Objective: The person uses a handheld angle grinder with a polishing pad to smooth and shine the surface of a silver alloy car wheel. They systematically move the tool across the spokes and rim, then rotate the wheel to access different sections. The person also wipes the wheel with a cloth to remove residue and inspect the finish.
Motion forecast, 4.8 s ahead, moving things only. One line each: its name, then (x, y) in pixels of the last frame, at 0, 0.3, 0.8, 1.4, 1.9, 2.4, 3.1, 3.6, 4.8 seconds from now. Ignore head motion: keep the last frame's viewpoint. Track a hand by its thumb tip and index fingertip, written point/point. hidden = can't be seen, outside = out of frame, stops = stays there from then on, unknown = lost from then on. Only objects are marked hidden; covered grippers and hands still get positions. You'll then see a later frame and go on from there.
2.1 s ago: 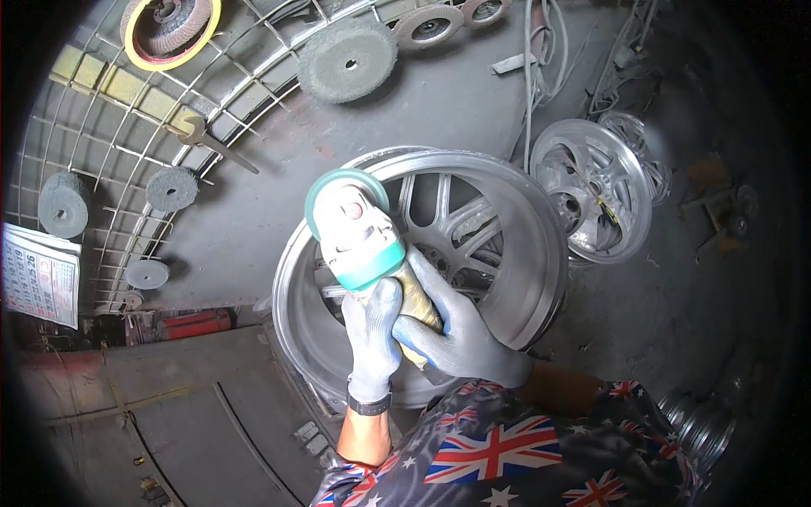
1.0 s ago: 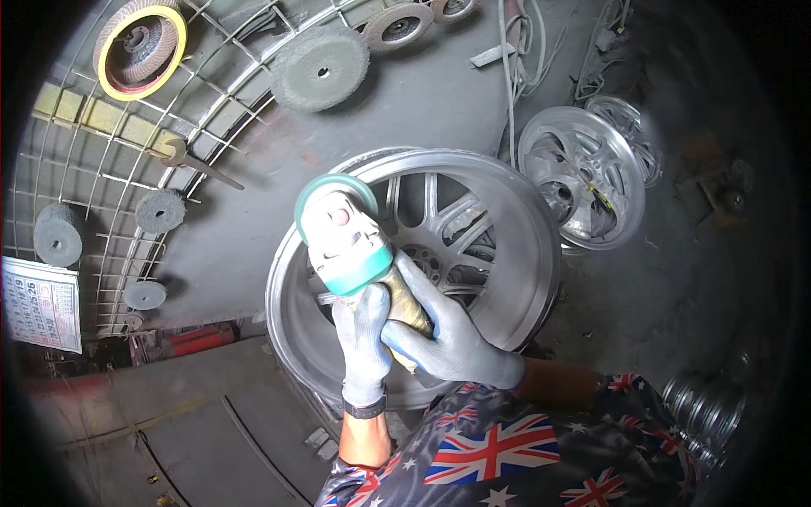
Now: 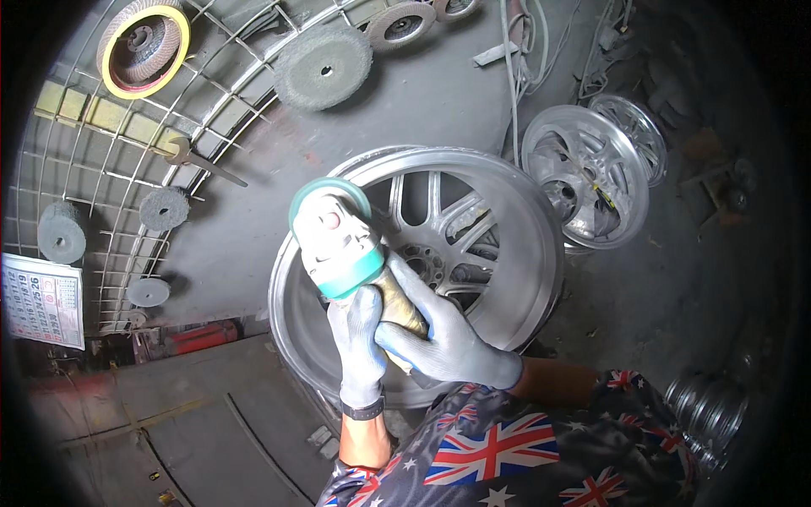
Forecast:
green and silver angle grinder: (350, 269) (347, 269) (347, 271) (368, 260) (390, 246) (372, 265) (359, 269) (353, 272) (354, 276)
left hand: (365, 290)/(370, 264) (368, 295)/(364, 260) (368, 297)/(365, 263) (388, 286)/(387, 260) (403, 278)/(392, 247) (388, 293)/(386, 261) (376, 294)/(374, 262) (369, 294)/(368, 261) (376, 295)/(373, 263)
right hand: (382, 336)/(389, 257) (380, 335)/(389, 256) (382, 338)/(389, 259) (392, 324)/(406, 255) (416, 309)/(405, 267) (394, 328)/(404, 256) (385, 336)/(397, 260) stops

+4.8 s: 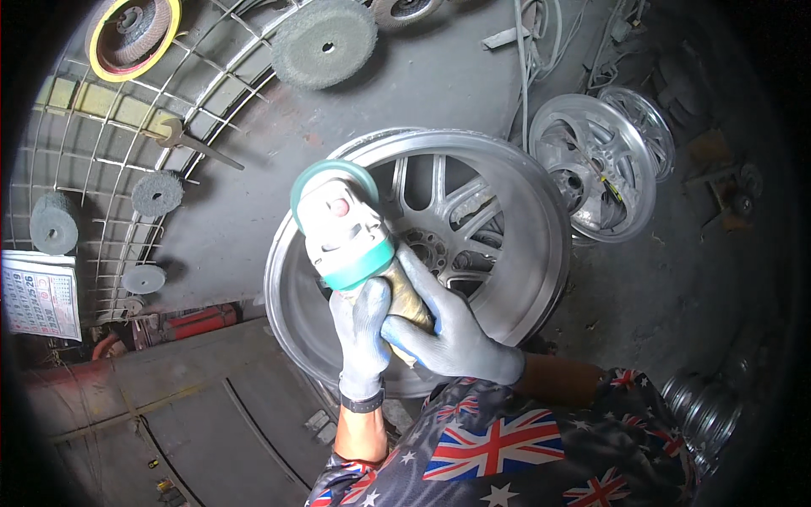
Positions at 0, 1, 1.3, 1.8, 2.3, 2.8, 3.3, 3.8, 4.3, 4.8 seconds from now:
green and silver angle grinder: (357, 261) (348, 261) (354, 253) (342, 256) (346, 250) (337, 258) (344, 254) stops
left hand: (379, 282)/(377, 248) (362, 283)/(370, 251) (364, 279)/(373, 247) (348, 278)/(362, 247) (351, 275)/(360, 248) (345, 280)/(356, 250) (349, 278)/(357, 247) (351, 289)/(351, 251) (359, 283)/(362, 247) (359, 280)/(360, 246)
right hand: (389, 329)/(400, 248) (382, 330)/(391, 245) (382, 328)/(397, 245) (378, 326)/(389, 239) (376, 322)/(386, 235) (373, 325)/(381, 240) (374, 325)/(383, 237) (371, 329)/(375, 245) (373, 328)/(383, 245) (373, 326)/(383, 244)

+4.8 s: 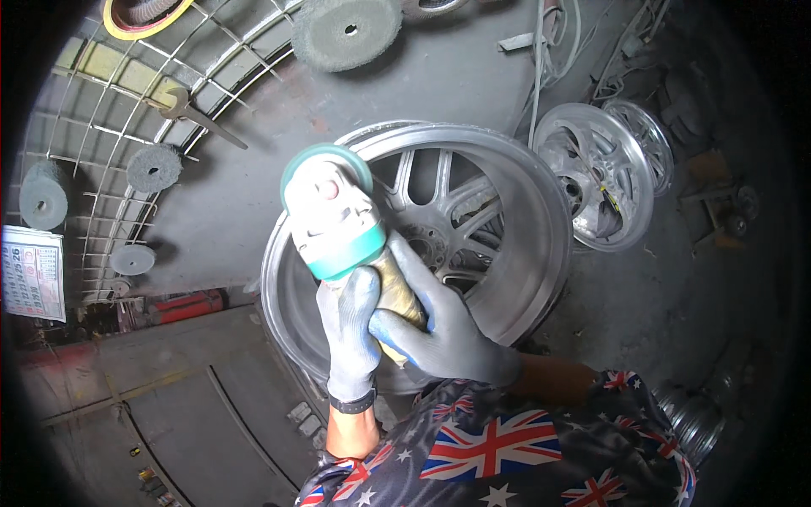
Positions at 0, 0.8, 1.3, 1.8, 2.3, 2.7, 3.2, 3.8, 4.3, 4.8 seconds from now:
green and silver angle grinder: (348, 250) (352, 241) (341, 253) (353, 250) (356, 258) (438, 234) (429, 196) (411, 196) (391, 220) (385, 222)
left hand: (364, 273)/(364, 238) (366, 269)/(369, 241) (356, 281)/(358, 245) (367, 279)/(368, 246) (371, 285)/(372, 248) (441, 271)/(439, 233) (442, 234)/(441, 191) (423, 238)/(432, 196) (397, 259)/(407, 217) (394, 264)/(399, 219)
right hand: (375, 322)/(390, 237) (374, 318)/(391, 233) (368, 325)/(382, 243) (378, 322)/(393, 241) (384, 324)/(394, 241) (441, 309)/(457, 235) (447, 273)/(460, 198) (438, 274)/(450, 207) (420, 291)/(429, 214) (418, 293)/(425, 215)

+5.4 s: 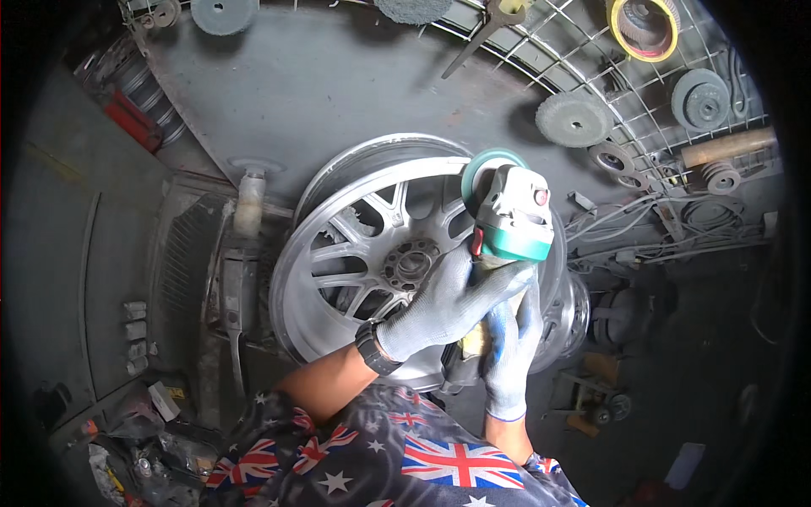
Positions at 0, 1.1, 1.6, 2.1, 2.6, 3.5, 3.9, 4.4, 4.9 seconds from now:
green and silver angle grinder: (512, 243) (501, 247) (498, 248) (495, 250) (497, 250) (494, 246) (499, 246) (514, 246) (503, 245)
left hand: (520, 278)/(521, 248) (508, 282)/(508, 250) (502, 286)/(501, 248) (502, 285)/(502, 247) (505, 283)/(505, 250) (503, 280)/(505, 247) (506, 280)/(507, 247) (519, 277)/(523, 247) (507, 279)/(512, 242)
right hand: (491, 304)/(515, 258) (478, 304)/(512, 255) (472, 307)/(510, 255) (470, 308)/(508, 257) (473, 305)/(510, 256) (470, 303)/(507, 253) (474, 303)/(509, 253) (486, 300)/(517, 258) (472, 301)/(506, 253)

